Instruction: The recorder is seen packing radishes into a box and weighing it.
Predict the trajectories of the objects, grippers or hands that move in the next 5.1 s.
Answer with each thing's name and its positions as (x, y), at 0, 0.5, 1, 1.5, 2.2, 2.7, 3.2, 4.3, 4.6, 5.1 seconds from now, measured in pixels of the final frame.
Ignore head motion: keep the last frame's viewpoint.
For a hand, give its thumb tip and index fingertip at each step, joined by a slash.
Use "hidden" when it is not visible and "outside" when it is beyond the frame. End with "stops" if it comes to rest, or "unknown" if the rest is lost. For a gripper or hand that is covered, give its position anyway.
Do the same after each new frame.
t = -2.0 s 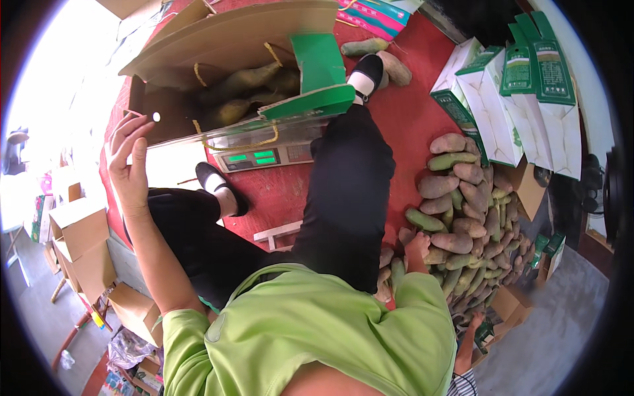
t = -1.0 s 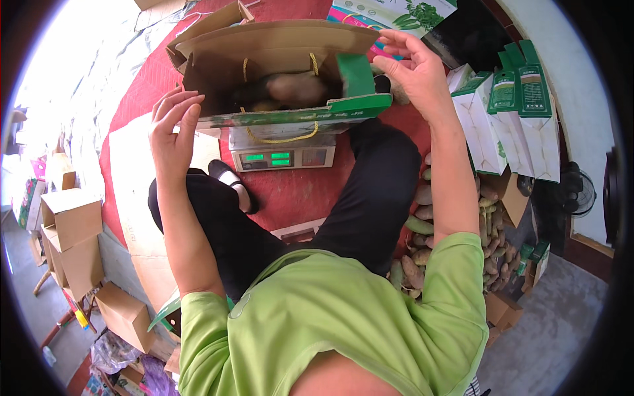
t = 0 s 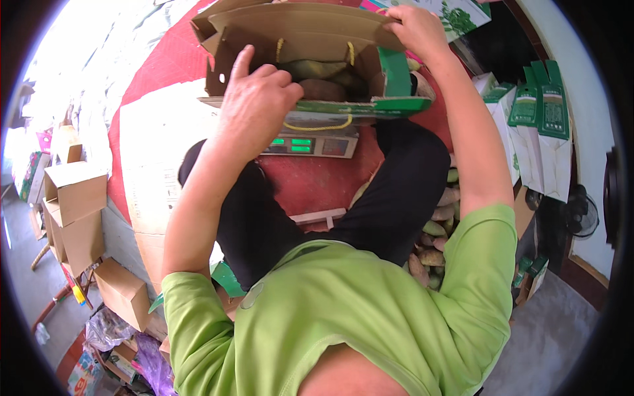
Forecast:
green and white radish gift box: (315, 67) (247, 71) (144, 179) (177, 269) (182, 260) (186, 256) stops
left hand: (286, 101)/(286, 97) (182, 120)/(181, 119) (127, 240)/(126, 242) (170, 302)/(171, 302) (251, 241)/(252, 238) (251, 274)/(250, 264) (250, 265)/(251, 262) (218, 215)/(218, 211) (205, 137)/(208, 123) (309, 107)/(320, 97)
right hand: (389, 27)/(389, 17) outside (141, 127)/(141, 122) (169, 235)/(170, 231) (240, 81)/(237, 72) (369, 71)/(364, 62) (359, 77)/(352, 67) (349, 91)/(348, 75) (416, 57)/(416, 47) (551, 121)/(563, 118)

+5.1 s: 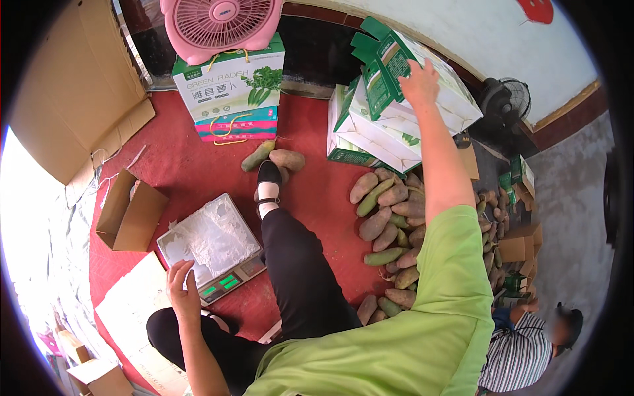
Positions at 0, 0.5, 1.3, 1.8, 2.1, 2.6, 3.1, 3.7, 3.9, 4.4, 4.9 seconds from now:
green and white radish gift box: (424, 77) (421, 75) (414, 69) (412, 69) (413, 69) (414, 68) (418, 81) (382, 68) (288, 67) (156, 188) (145, 222)
left hand: (189, 273)/(190, 263) (207, 272)/(206, 260) (210, 273)/(209, 261) (215, 269)/(213, 256) (217, 268)/(216, 255) (215, 270)/(213, 255) (213, 275)/(211, 261) (180, 277)/(177, 265) (105, 280)/(110, 257) (84, 296)/(93, 277) (131, 274)/(136, 262)
right hand: (400, 77)/(408, 61) (374, 86)/(383, 62) (381, 67)/(394, 51) (415, 56)/(399, 72) (404, 51)/(391, 71) (406, 58)/(406, 88) (440, 118)/(421, 122) (439, 183)/(420, 154) (397, 191)/(371, 155) (280, 220)/(260, 196) (238, 232)/(237, 196)

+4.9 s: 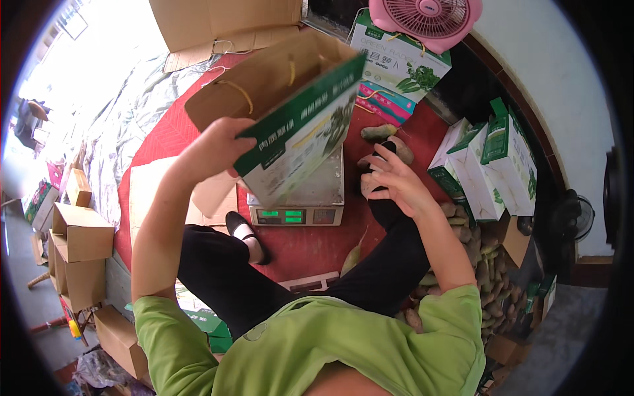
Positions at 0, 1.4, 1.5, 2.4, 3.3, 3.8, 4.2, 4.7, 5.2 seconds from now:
green and white radish gift box: (282, 114) (287, 152) (289, 153) (288, 140) (287, 157) (288, 151) stops
large brown radish: hidden hidden hidden (414, 327) (427, 308) (421, 289) (454, 163) (291, 148) (286, 171)
left hand: (253, 144)/(261, 138) (216, 187)/(226, 174) (213, 185)/(222, 167) (239, 170)/(235, 160) (243, 180)/(242, 177) (178, 189)/(179, 178) (200, 206)/(220, 210) (205, 217)/(221, 222) (214, 225)/(217, 236)
right hand: (376, 173)/(378, 148) (377, 184)/(371, 176) (377, 183)/(373, 177) (378, 319)/(378, 319) (406, 314)/(413, 312) (424, 287)/(433, 281) (475, 175)/(487, 149) (297, 155)/(284, 134) (309, 181)/(299, 173)

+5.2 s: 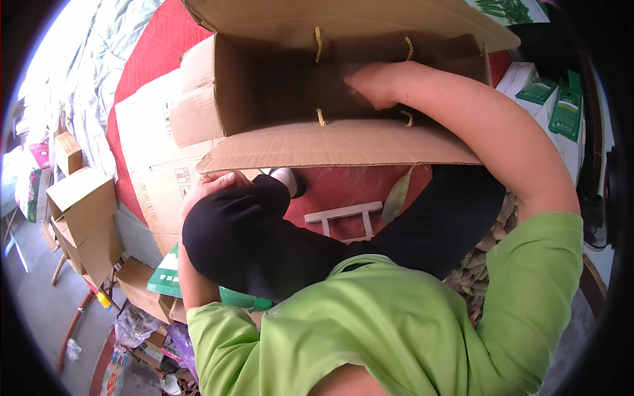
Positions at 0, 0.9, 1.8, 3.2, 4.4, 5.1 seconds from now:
green and white radish gift box: (342, 89) (342, 89) (342, 89) (342, 89) (347, 54) (337, 55)
greenish-brown radish: hidden hidden hidden hidden (517, 174) (332, 75)
left hand: (235, 176)/(242, 190) (219, 209)/(231, 211) (238, 198)/(247, 203) (235, 194)/(238, 192) (324, 134)/(330, 131) (327, 159)/(338, 158)
right hand: (373, 104)/(355, 89) (473, 97)/(441, 56) (438, 241)/(433, 219) (425, 253)/(427, 244) (533, 209)/(549, 192) (351, 89)/(317, 55)

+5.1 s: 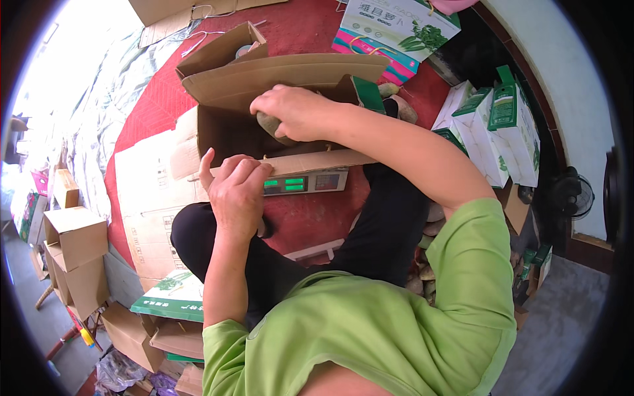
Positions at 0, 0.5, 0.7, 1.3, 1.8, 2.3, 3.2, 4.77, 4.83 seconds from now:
green and white radish gift box: (282, 114) (281, 118) (283, 117) (307, 125) (306, 122) (307, 127) (292, 125) (315, 127) (311, 122)
greenish-brown radish: (274, 127) (239, 122) (249, 130) (278, 151) (278, 151) (278, 151) (278, 151) hidden hidden
tapered pinkish-brown radish: (395, 275) (395, 275) (395, 275) (395, 275) (395, 275) (408, 251) (453, 143) (268, 126) (268, 126)
left hand: (261, 171)/(267, 169) (263, 173)/(267, 167) (262, 172)/(267, 169) (248, 166)/(252, 162) (241, 158)/(236, 156) (261, 161)/(250, 164) (287, 185)/(271, 177) (256, 161)/(259, 158) (253, 159)/(254, 156)
right hand: (279, 130)/(256, 110) (250, 128)/(233, 114) (245, 132)/(239, 127) (417, 114)/(412, 95) (397, 260)/(402, 257) (378, 268)/(401, 267) (453, 167)/(469, 116) (412, 256)/(412, 256) (405, 268)/(405, 268)

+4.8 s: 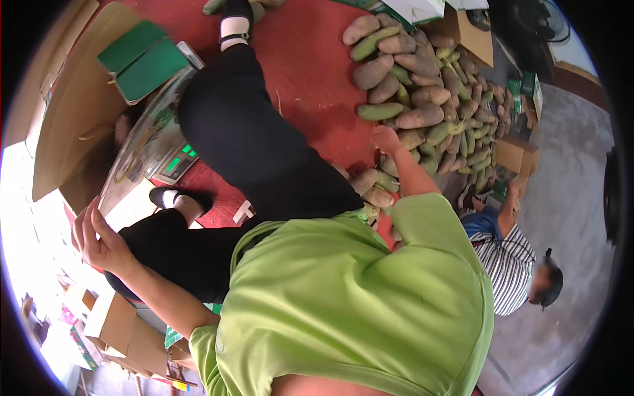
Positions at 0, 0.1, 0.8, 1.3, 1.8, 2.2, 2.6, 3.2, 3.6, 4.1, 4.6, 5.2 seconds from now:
green and white radish gift box: (114, 124) (108, 123) (122, 116) (90, 139) (82, 152) (81, 161) (81, 152) (101, 117) (107, 114) (107, 122) (108, 122) (101, 133)
plump pinkish-brown radish: (364, 181) (364, 181) hidden hidden (332, 82) (131, 1) (126, 117) (145, 117) stops
long pinkish radish: (420, 117) (420, 117) (420, 117) (420, 117) (420, 117) (420, 117) (420, 117) (420, 117) (423, 113) (410, 117) (408, 117) (401, 119)
left hand: (92, 210)/(94, 202) (90, 211)/(92, 204) (97, 207)/(98, 204) (107, 206)/(102, 210) (110, 206)/(104, 211) (111, 206)/(104, 209) (111, 207)/(103, 209) (101, 210)/(100, 205) (94, 213)/(94, 206) (103, 220)/(103, 212) (104, 218)/(104, 213) (116, 212)/(111, 211)
right hand: (366, 133)/(367, 133) (367, 149)/(367, 148) (357, 186)/(360, 177) (348, 183)/(358, 164) (326, 97)/(335, 69) unknown

